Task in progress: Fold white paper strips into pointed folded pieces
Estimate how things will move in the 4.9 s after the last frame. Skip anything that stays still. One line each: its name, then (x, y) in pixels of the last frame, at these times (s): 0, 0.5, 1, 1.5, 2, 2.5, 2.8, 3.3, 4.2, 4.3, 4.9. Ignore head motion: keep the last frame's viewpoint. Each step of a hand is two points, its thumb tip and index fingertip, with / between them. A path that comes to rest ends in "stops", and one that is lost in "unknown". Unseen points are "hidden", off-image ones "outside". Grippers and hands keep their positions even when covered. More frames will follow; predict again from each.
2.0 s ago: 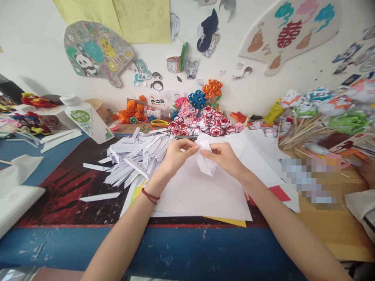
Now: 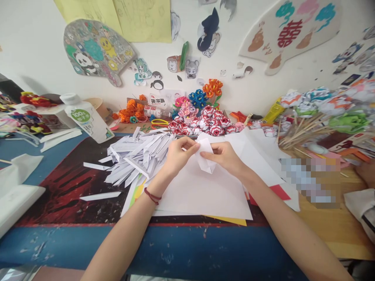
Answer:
white folded paper piece: (206, 157) (208, 159) (209, 160) (209, 161) (212, 155) (210, 160) (203, 149) (205, 135) stops
left hand: (201, 144)/(197, 148) (203, 146)/(198, 150) (200, 147)/(201, 149) (200, 148)/(198, 151) (200, 150)/(200, 153) (202, 148)/(201, 150) (194, 140)/(191, 143) (195, 142)/(192, 146) (203, 151)/(201, 157) (203, 152)/(202, 156) (200, 149)/(203, 150)
right hand: (202, 154)/(199, 153) (204, 149)/(200, 151) (203, 152)/(202, 153) (204, 152)/(203, 154) (210, 145)/(210, 147) (204, 153)/(202, 152) (206, 148)/(202, 145) (212, 139)/(210, 138) (208, 142)/(209, 153) (209, 141)/(209, 152) (207, 143)/(212, 153)

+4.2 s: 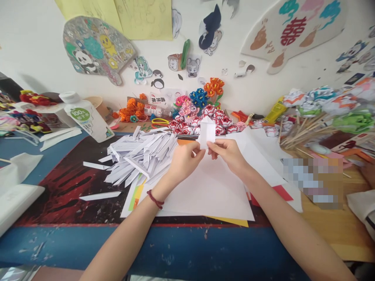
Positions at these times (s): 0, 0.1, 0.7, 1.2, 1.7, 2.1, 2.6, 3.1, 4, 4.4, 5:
left hand: (204, 151)/(202, 157) (204, 152)/(203, 156) (201, 149)/(204, 149) (203, 148)/(206, 148) (204, 148)/(204, 145) (202, 146)/(203, 148) (201, 146)/(202, 142) (205, 147)/(203, 147) (202, 150)/(202, 151) (202, 150)/(202, 153) (201, 145)/(199, 149)
right hand: (209, 142)/(210, 153) (210, 140)/(211, 152) (209, 142)/(214, 153) (209, 143)/(211, 152) (207, 147)/(207, 152) (207, 151)/(206, 155) (206, 150)/(205, 154) (208, 149)/(206, 152) (205, 152)/(204, 156) (204, 155)/(204, 158) (206, 151)/(203, 153)

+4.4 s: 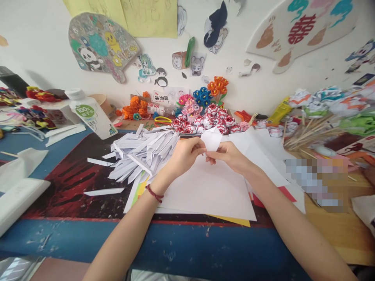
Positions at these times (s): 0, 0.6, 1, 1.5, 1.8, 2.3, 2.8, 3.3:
left hand: (205, 149)/(205, 152) (205, 144)/(203, 148) (203, 145)/(202, 148) (207, 147)/(205, 152) (208, 148)/(204, 154) (207, 149)/(204, 154) (205, 145)/(204, 151) (199, 144)/(200, 150)
right hand: (208, 154)/(207, 157) (210, 150)/(207, 152) (209, 150)/(206, 151) (210, 148)/(212, 149) (211, 147)/(214, 149) (211, 145)/(214, 149) (210, 147)/(212, 150) (217, 140)/(214, 143)

